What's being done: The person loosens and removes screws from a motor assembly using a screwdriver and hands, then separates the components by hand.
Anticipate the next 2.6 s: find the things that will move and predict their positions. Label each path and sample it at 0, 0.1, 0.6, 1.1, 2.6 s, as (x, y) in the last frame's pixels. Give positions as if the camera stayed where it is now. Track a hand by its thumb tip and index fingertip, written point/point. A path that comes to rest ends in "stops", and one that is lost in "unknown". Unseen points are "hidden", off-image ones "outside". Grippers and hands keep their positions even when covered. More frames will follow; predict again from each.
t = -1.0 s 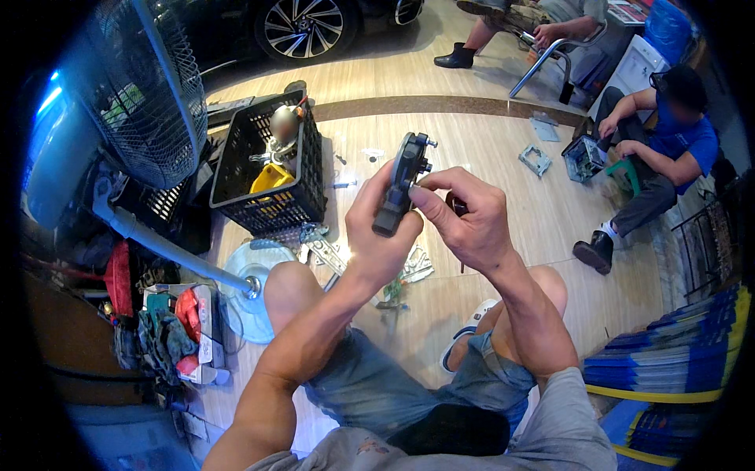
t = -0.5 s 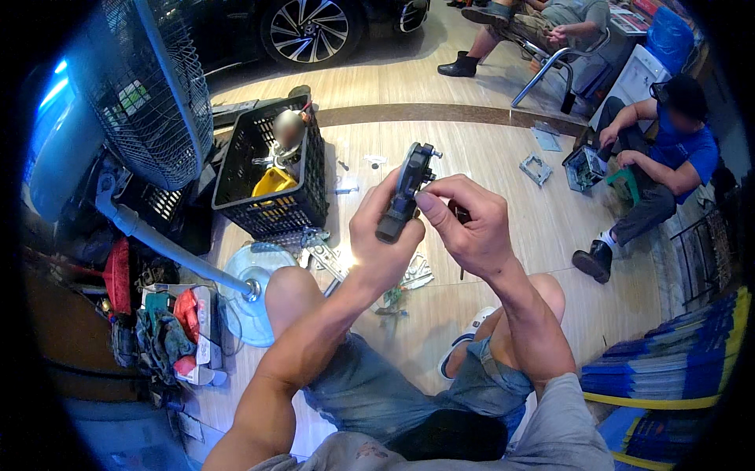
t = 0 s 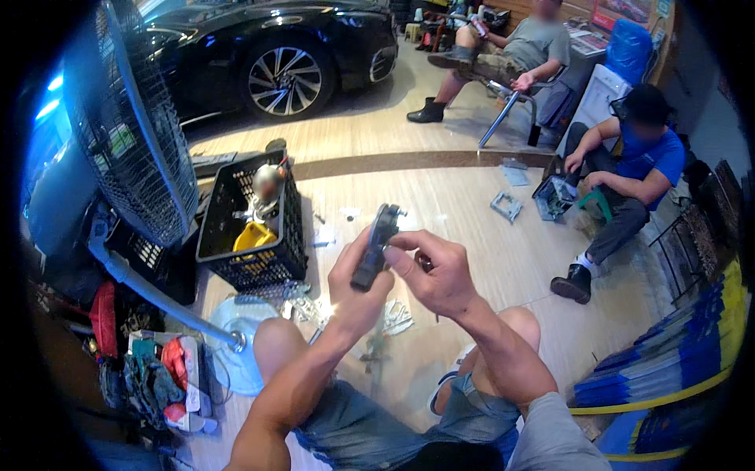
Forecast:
dark-handled screwdriver: (425, 264) (424, 267) (438, 312) (434, 311) (436, 322)
left hand: (384, 270)/(375, 230) (383, 271)/(374, 229) (394, 262)/(371, 236) (403, 268)/(385, 234) (394, 267)/(378, 233)
right hand: (388, 256)/(393, 246) (387, 259)/(391, 248) (394, 245)/(396, 239) (399, 234)/(401, 237) (396, 256)/(397, 251)

